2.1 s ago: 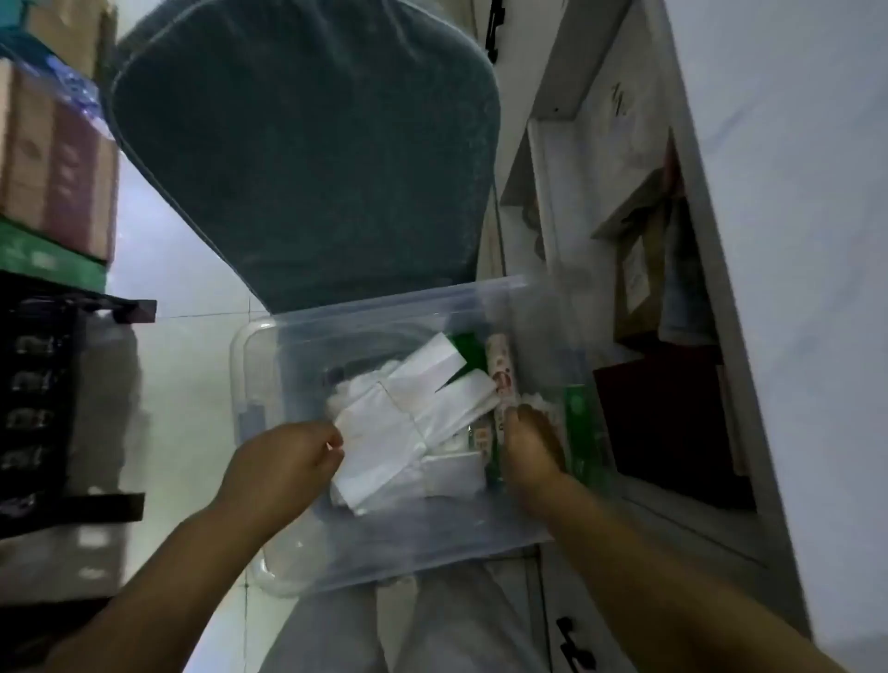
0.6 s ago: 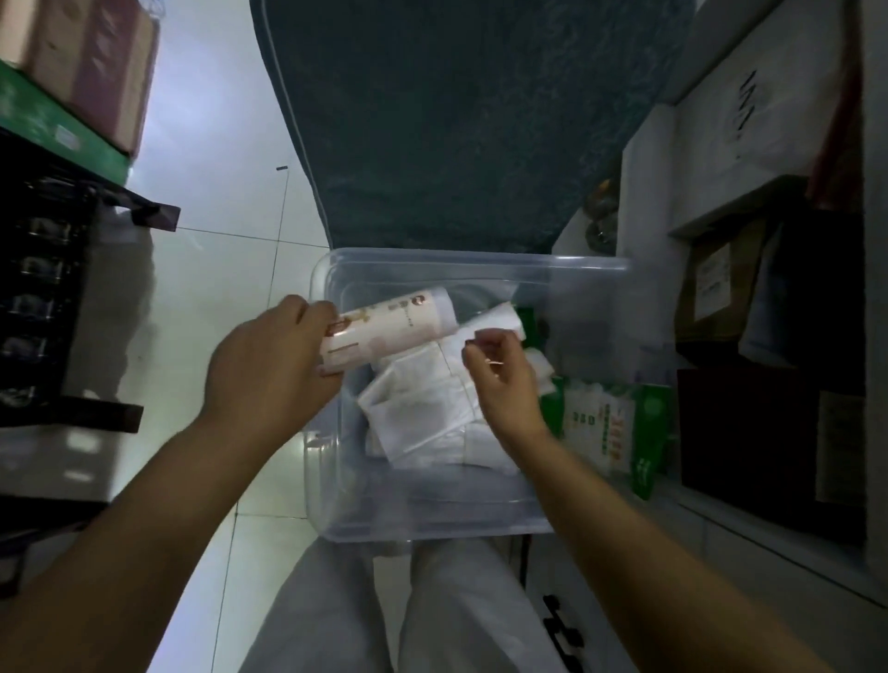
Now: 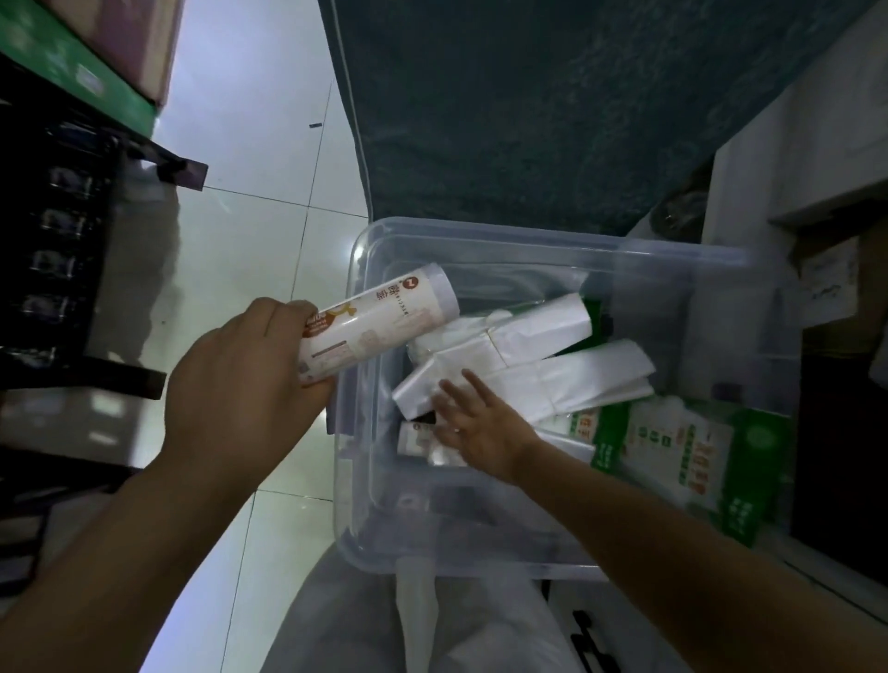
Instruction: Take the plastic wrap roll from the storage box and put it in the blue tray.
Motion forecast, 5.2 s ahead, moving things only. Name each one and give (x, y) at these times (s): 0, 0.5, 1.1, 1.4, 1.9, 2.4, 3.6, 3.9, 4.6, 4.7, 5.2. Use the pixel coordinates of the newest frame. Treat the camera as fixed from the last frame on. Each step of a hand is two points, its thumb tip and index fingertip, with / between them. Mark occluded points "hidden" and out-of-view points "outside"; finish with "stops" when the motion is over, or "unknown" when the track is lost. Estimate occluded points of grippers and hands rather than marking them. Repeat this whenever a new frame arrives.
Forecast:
printed plastic wrap roll: (372, 323) (401, 338) (384, 327) (534, 341) hidden hidden hidden hidden hidden hidden hidden
printed plastic wrap roll: (416, 440) (427, 444) (448, 453) (676, 514) hidden hidden hidden hidden hidden hidden hidden
left hand: (336, 387)/(311, 321) (343, 418)/(323, 343) (341, 413)/(304, 336) (460, 444)/(438, 336) unknown
right hand: (463, 440)/(435, 422) (409, 443)/(411, 415) (437, 477)/(441, 423) (624, 491)/(691, 395) unknown

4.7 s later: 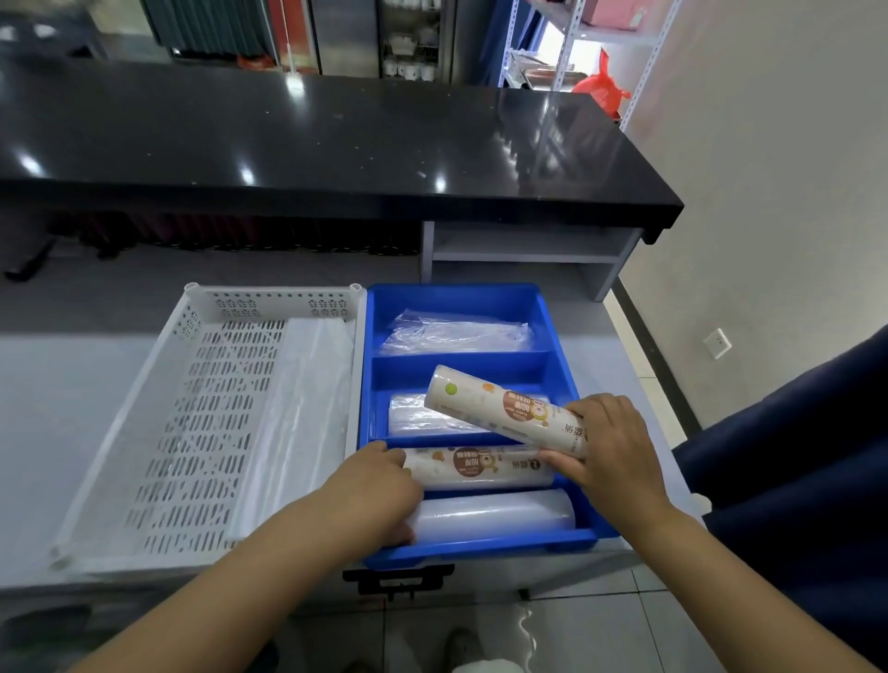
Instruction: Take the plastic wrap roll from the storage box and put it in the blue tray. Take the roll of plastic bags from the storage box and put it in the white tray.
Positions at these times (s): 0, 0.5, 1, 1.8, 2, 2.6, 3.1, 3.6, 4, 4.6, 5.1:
printed plastic wrap roll: (509, 412) (507, 421) (466, 502) (467, 529) (467, 529) (467, 529) hidden hidden hidden hidden hidden
plain translucent plastic roll: (488, 516) (429, 478) (269, 441) (443, 420) (457, 473) (444, 484) hidden hidden hidden hidden hidden
left hand: (413, 526)/(414, 488) (380, 458)/(400, 421) (212, 357)/(228, 336) (394, 380)/(397, 362) (365, 380)/(369, 374) (356, 426)/(354, 407) outside outside outside outside outside
right hand: (535, 461)/(563, 415) (533, 470)/(559, 423) (507, 514)/(508, 465) (468, 470)/(471, 414) (481, 506)/(473, 444) (445, 482)/(435, 430) (186, 587)/(187, 554) outside outside outside outside

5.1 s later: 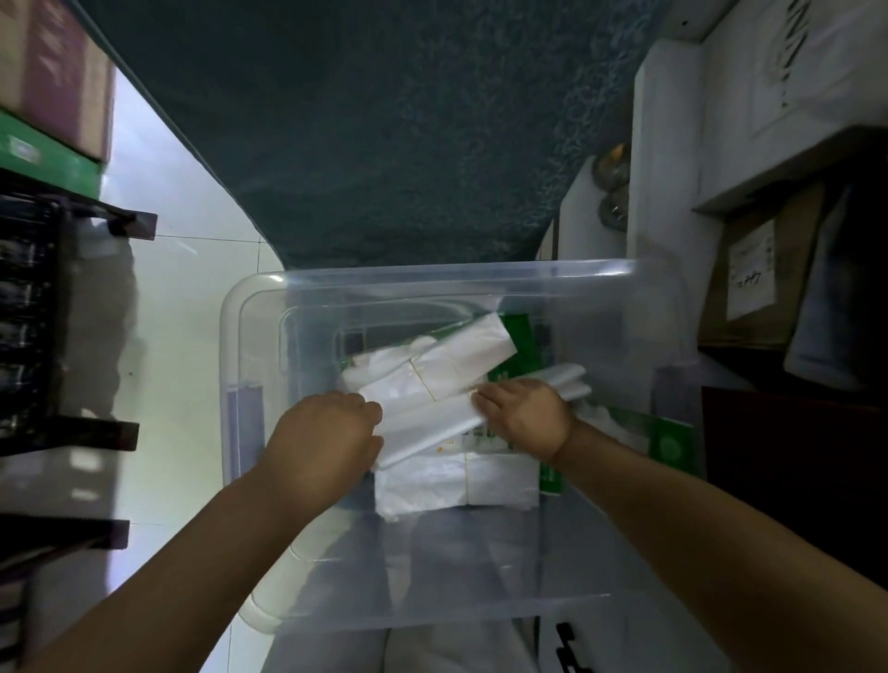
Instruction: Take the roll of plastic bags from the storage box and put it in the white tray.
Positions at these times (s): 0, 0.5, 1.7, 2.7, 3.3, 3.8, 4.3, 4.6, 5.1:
banded roll of white plastic bags: (475, 413) (402, 439) (254, 442) hidden hidden hidden hidden hidden hidden
banded roll of white plastic bags: (427, 372) (427, 372) (483, 439) hidden hidden hidden hidden hidden hidden
left hand: (372, 437)/(365, 430) (378, 459)/(373, 449) (145, 514)/(155, 456) unknown
right hand: (495, 428)/(481, 412) (437, 418)/(419, 393) (503, 465)/(501, 445) unknown

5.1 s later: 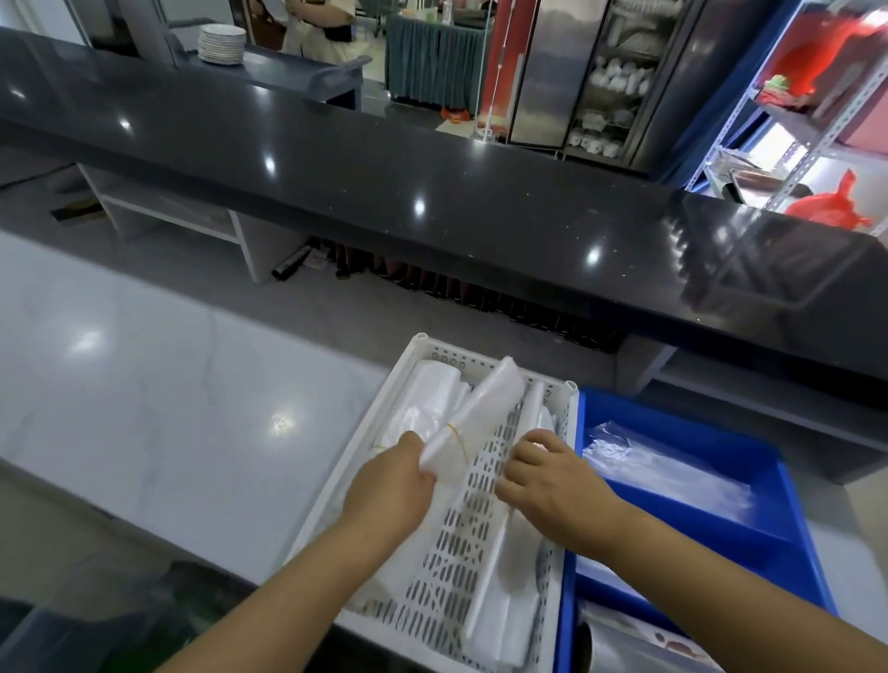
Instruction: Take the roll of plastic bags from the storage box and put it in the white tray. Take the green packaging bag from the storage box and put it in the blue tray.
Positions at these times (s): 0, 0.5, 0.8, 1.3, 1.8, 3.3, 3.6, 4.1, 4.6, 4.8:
banded roll of white plastic bags: (447, 455) (465, 479) (459, 454) stops
loose folded white plastic bags: (513, 534) (520, 538) (510, 537) (510, 531) (531, 517) stops
left hand: (426, 463)/(421, 458) (472, 545)/(484, 471) (451, 519)/(471, 474) (469, 504)/(472, 474) (416, 508)/(410, 471) outside outside outside outside outside
right hand: (517, 498)/(511, 500) (534, 497)/(523, 501) (517, 493)/(498, 488) (569, 497)/(548, 485) (487, 455)/(471, 454) (175, 645)/(187, 650) (48, 671)/(51, 670) outside outside outside

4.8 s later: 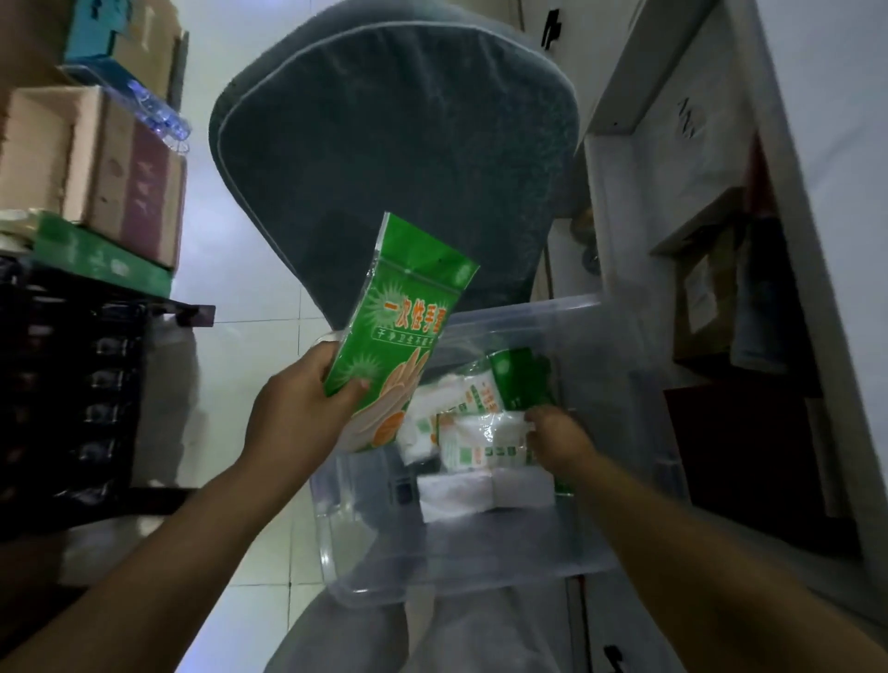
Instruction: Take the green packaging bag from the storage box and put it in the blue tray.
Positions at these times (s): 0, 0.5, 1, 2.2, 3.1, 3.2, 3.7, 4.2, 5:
green disposable glove packet: (398, 336) (382, 356) (370, 351) hidden hidden hidden hidden hidden hidden
green disposable glove packet: (493, 441) (485, 464) (557, 507) hidden hidden hidden hidden hidden hidden
left hand: (361, 380)/(362, 355) (345, 401)/(344, 376) (319, 376)/(331, 355) unknown
right hand: (533, 429)/(528, 416) (512, 457)/(516, 452) (613, 492)/(599, 458) unknown

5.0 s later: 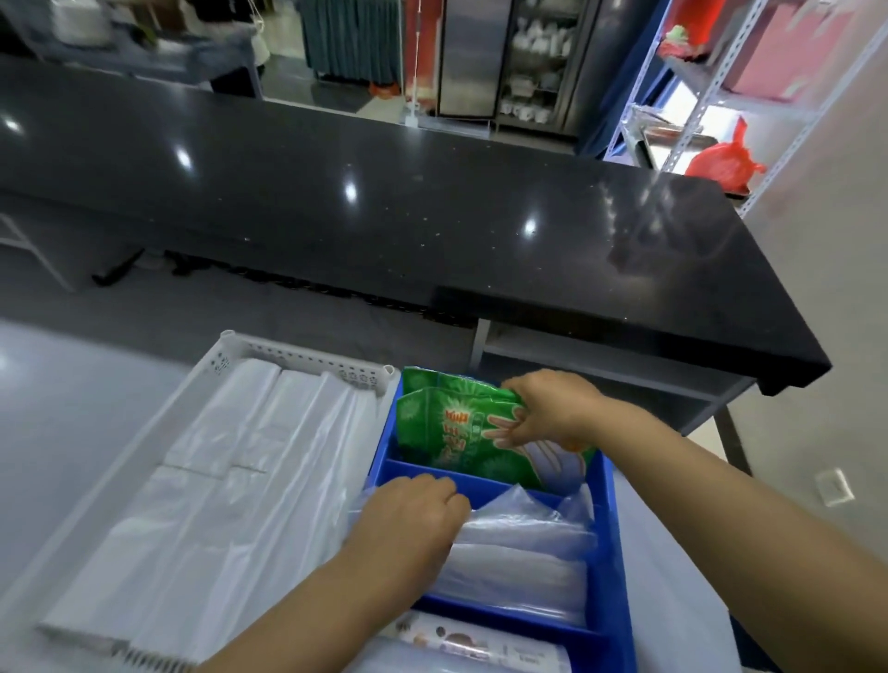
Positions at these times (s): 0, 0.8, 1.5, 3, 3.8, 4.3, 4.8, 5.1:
green disposable glove packet: (465, 384) (505, 374) (505, 374) (505, 374) (505, 374) (514, 377) (521, 377) (522, 377)
green disposable glove packet: (479, 433) (501, 416) (501, 416) (501, 416) (501, 416) (507, 421) stops
stack of clear plastic gloves: (506, 525) (513, 445) (497, 459) (496, 471) stops
left hand: (404, 567)/(433, 549) (462, 462)/(478, 446) (445, 451)/(451, 436) (490, 447)/(485, 434) (444, 451)/(454, 447) (444, 389)/(416, 336) (439, 382)/(435, 350) (438, 384)/(439, 357)
right hand: (499, 445)/(501, 411) (550, 456)/(534, 442) (545, 461)/(540, 425) (537, 481)/(541, 479) (530, 473)/(537, 451) (585, 427)/(596, 430) stops

